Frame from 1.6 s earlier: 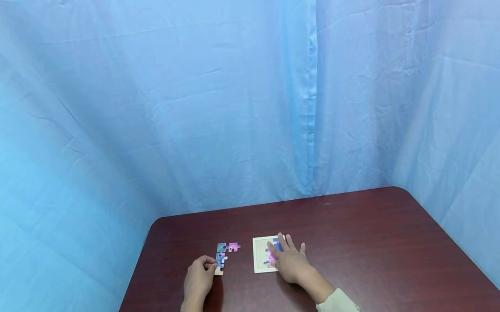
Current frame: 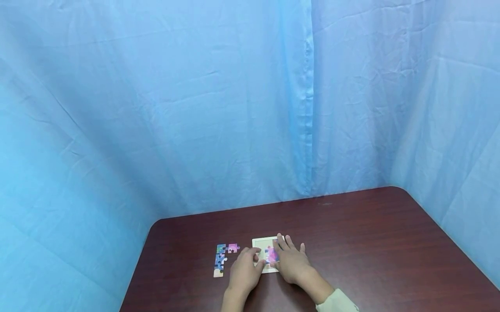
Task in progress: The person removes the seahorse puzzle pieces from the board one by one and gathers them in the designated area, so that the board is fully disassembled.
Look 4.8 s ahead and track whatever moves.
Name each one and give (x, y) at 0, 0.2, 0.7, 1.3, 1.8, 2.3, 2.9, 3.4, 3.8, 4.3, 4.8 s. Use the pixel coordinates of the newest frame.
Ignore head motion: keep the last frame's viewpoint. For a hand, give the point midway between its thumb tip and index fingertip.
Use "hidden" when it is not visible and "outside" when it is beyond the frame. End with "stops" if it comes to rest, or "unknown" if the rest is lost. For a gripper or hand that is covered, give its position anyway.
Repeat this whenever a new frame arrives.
pink center puzzle piece: (270, 255) (270, 255) (270, 255) (270, 254) (268, 254) (267, 254) (267, 254) (260, 255) (255, 257) (248, 257) (237, 258)
left hand: (267, 255) (269, 254) (270, 255) (270, 254) (269, 255) (269, 254) (268, 251) (260, 253) (255, 254) (248, 253) (237, 253)

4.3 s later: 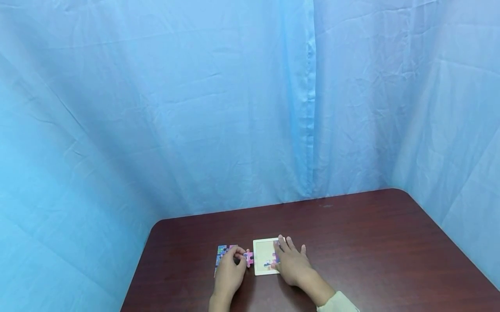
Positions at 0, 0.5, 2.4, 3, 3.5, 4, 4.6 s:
pink center puzzle piece: (248, 258) (238, 259) (232, 262) stops
left hand: (248, 255) (238, 255) (233, 256) (234, 254) (264, 262) (274, 263) (275, 265)

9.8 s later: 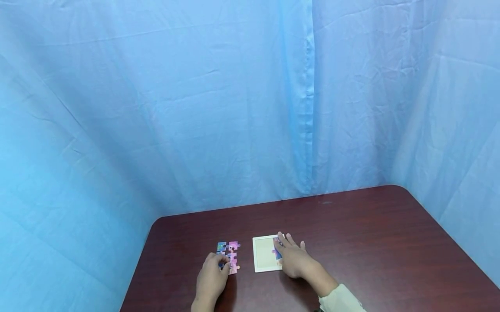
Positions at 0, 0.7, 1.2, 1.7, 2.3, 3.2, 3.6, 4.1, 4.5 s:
left hand: (234, 261) (270, 264) (281, 265) stops

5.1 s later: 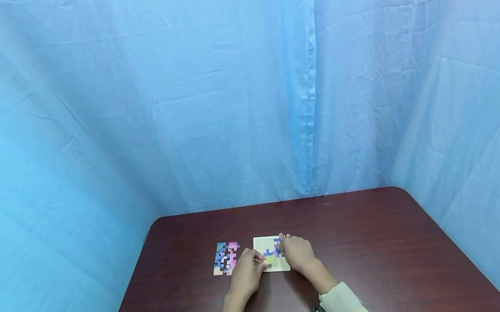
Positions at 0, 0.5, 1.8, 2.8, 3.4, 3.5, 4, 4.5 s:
yellow-green and blue corner puzzle piece: hidden (256, 263) (243, 269) stops

